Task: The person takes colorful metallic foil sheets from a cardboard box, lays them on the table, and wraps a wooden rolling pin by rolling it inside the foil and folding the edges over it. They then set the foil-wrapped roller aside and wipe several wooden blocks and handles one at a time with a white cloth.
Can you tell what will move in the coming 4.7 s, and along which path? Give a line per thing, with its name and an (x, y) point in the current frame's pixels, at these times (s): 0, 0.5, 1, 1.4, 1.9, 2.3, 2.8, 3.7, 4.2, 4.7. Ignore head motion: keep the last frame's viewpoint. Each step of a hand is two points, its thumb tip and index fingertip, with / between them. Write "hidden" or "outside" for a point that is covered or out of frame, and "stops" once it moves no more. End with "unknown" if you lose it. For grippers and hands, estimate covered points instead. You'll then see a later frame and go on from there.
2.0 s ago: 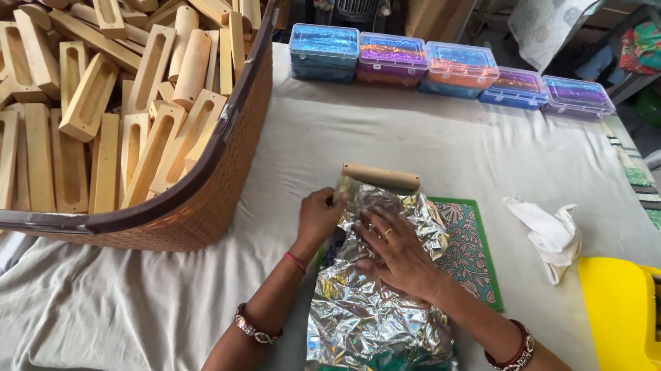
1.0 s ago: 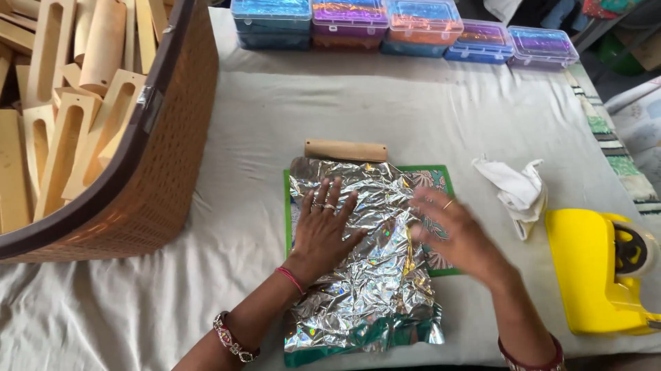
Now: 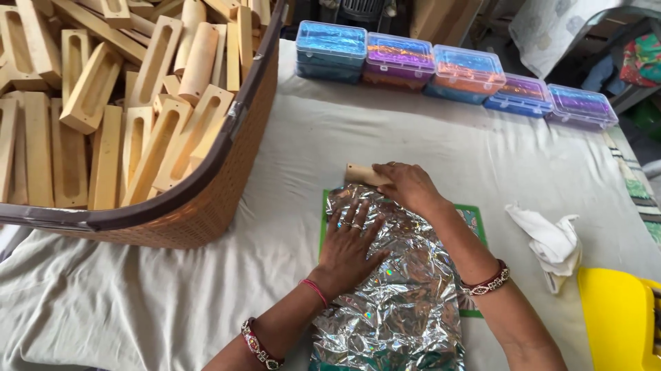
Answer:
blue and silver foil sheet: (387, 283) (393, 268) (391, 264) (392, 267) (391, 263) (393, 264) (395, 266) (391, 271) (388, 273) (389, 266)
rounded wooden roller: (380, 176) (418, 176) (398, 202) (395, 203) (392, 202) (393, 202) (393, 203) (399, 201) hidden hidden
left hand: (389, 251)/(382, 214) (397, 231)/(390, 198) (352, 197)/(334, 167) (351, 180)/(332, 154) (339, 176)/(344, 162) (355, 181)/(352, 180) (369, 198)/(364, 173) (366, 200)/(367, 182) (343, 203)/(341, 199) (384, 207)/(379, 190)
right hand: (379, 191)/(376, 166) (416, 193)/(420, 163) (393, 217)/(393, 192) (393, 221)/(391, 195) (397, 217)/(394, 195) (399, 218)/(392, 193) (396, 218)/(393, 195) (425, 204)/(425, 196) (429, 217)/(430, 212) (427, 219)/(430, 219)

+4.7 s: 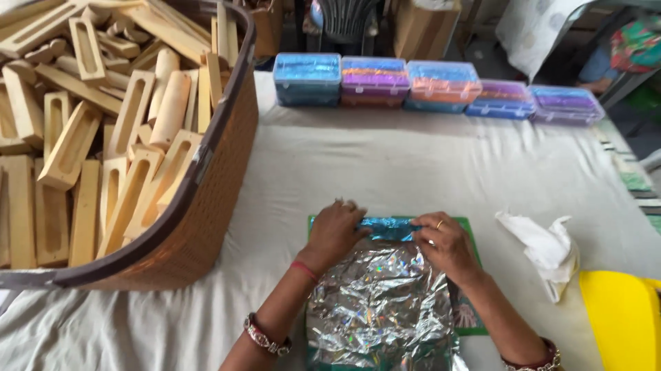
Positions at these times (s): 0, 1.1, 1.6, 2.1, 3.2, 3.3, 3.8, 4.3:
blue and silver foil sheet: (380, 289) (374, 281) (376, 283) (378, 278) (374, 270) (375, 271) (371, 271) (362, 255)
left hand: (370, 229)/(363, 212) (345, 219)/(345, 193) (361, 232)/(365, 214) (359, 233)/(354, 197) (352, 229)/(354, 212) (353, 230)/(355, 214) (352, 233)/(354, 214) (289, 197)/(289, 192)
right hand: (415, 236)/(418, 236) (410, 235)/(412, 213) (420, 234)/(417, 216) (418, 238)/(419, 220) (402, 241)/(403, 220) (402, 241)/(403, 219) (403, 237)/(399, 218) (400, 243)/(396, 223)

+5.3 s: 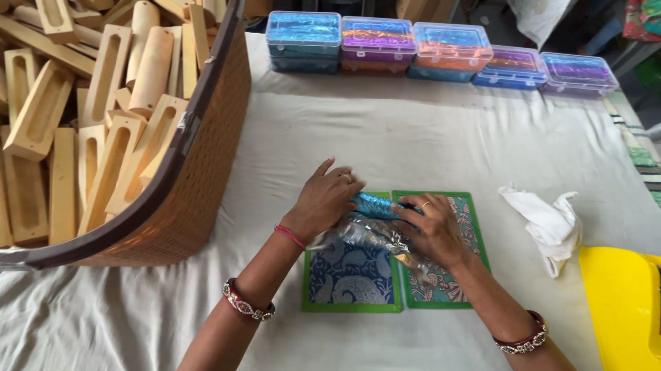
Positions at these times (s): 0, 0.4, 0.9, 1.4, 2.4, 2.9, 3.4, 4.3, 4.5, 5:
blue and silver foil sheet: (374, 223) (372, 240) (361, 234) (373, 239) (351, 217) (354, 223) (349, 223) (357, 203) (361, 201) (357, 209)
left hand: (356, 206)/(362, 185) (349, 216)/(355, 202) (285, 193)/(282, 194) (356, 213)/(356, 200) (373, 263)/(388, 233) (394, 313)/(402, 270) (395, 311)/(403, 269) (345, 200)/(353, 186) (344, 190)/(345, 173) (331, 208)/(335, 189)
right hand: (396, 226)/(393, 210) (393, 220)/(393, 198) (391, 226)/(389, 203) (394, 229)/(393, 207) (388, 226)/(395, 208) (386, 229)/(391, 207) (382, 232)/(387, 215) (372, 217)/(373, 198) (380, 213)/(381, 196) (380, 220)/(379, 198)

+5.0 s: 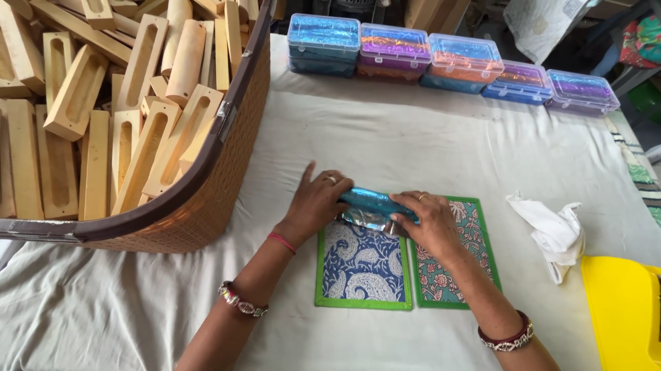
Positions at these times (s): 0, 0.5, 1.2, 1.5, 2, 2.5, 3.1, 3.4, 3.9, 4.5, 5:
blue and silver foil sheet: (370, 207) (366, 207) (372, 217) (366, 219) (368, 218) (375, 219) (379, 168) (378, 161) stops
left hand: (344, 205)/(349, 187) (347, 188)/(349, 168) (351, 228)/(356, 199) (328, 219)/(329, 207) (363, 223)/(365, 187) (355, 229)/(360, 201) (352, 177)/(353, 148) (358, 168)/(350, 132) (348, 170)/(334, 137) (347, 164)/(333, 135) (307, 140)/(304, 122)
right hand: (392, 219)/(392, 198) (391, 225)/(391, 206) (394, 235)/(397, 214) (392, 240)/(394, 216) (393, 242)/(394, 213) (424, 240)/(434, 202) (405, 185)/(402, 159) (402, 176)/(404, 147) (410, 171)/(414, 145) (411, 171)/(416, 144) (419, 167)/(424, 143)

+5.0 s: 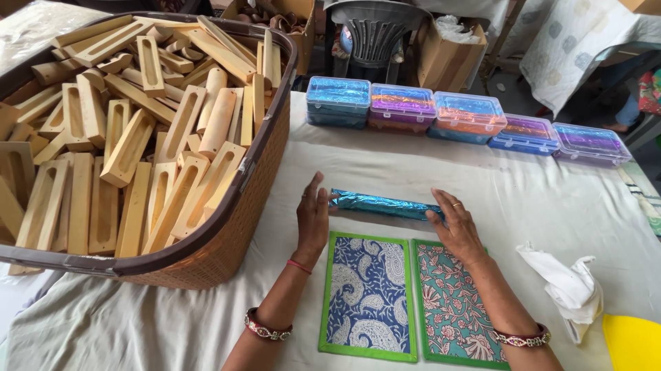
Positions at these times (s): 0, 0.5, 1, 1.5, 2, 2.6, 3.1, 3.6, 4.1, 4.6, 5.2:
pale slotted wooden block: hidden hidden hidden hidden hidden outside (72, 117) (106, 136) (380, 246) (381, 264) (413, 260)
yellowish slotted wooden block: hidden hidden hidden hidden hidden hidden hidden hidden (414, 229) (414, 273) (433, 278)
white cloth: (567, 285) (567, 285) (567, 285) (567, 285) (567, 285) (567, 285) (567, 285) (567, 285) (567, 285) (564, 279) (546, 265)
left hand: (325, 189)/(322, 173) (397, 271)/(404, 269) (369, 290)/(395, 278) (315, 310)/(317, 294) (127, 158)/(105, 183) outside (78, 158)/(58, 133) (96, 156)/(92, 155) (336, 266)/(350, 238) (378, 279)/(376, 264) (406, 286)/(414, 271)
right hand: (429, 214)/(433, 191) (403, 254)/(386, 249) (381, 287)/(373, 275) (364, 299)/(357, 271) (358, 306)/(351, 286) (357, 310)/(350, 290) (361, 305)/(353, 289) (355, 305)/(347, 288) (365, 316)/(354, 305) (549, 278)/(564, 253) (547, 276)/(544, 261)

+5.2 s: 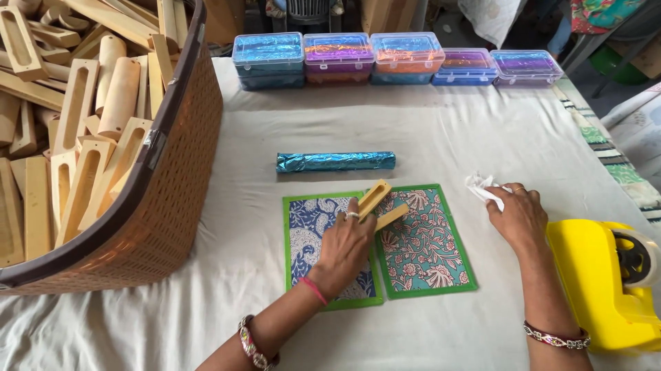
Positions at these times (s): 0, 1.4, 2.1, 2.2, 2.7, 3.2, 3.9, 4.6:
pale slotted wooden block: (364, 207) (390, 234) (398, 237) (395, 237) (378, 226) (387, 228) (379, 220) (378, 223)
yellowish slotted wooden block: (382, 221) (225, 229) stops
white cloth: (487, 192) (376, 223) (402, 254) (387, 236) (383, 215) (412, 199) (387, 205) (388, 206)
left hand: (360, 232)/(366, 218) (366, 253)/(363, 221) (366, 262)/(365, 216) (368, 264)/(364, 215) (364, 247)/(359, 234) (364, 252)/(365, 244) (367, 249)/(361, 227) (365, 240)/(363, 228)
right hand: (491, 203)/(489, 190) (388, 246)/(384, 232) (378, 268)/(379, 256) (395, 255)/(391, 244) (398, 238)/(388, 225) (415, 222)/(407, 199) (394, 236)/(386, 208) (401, 233)/(390, 206)

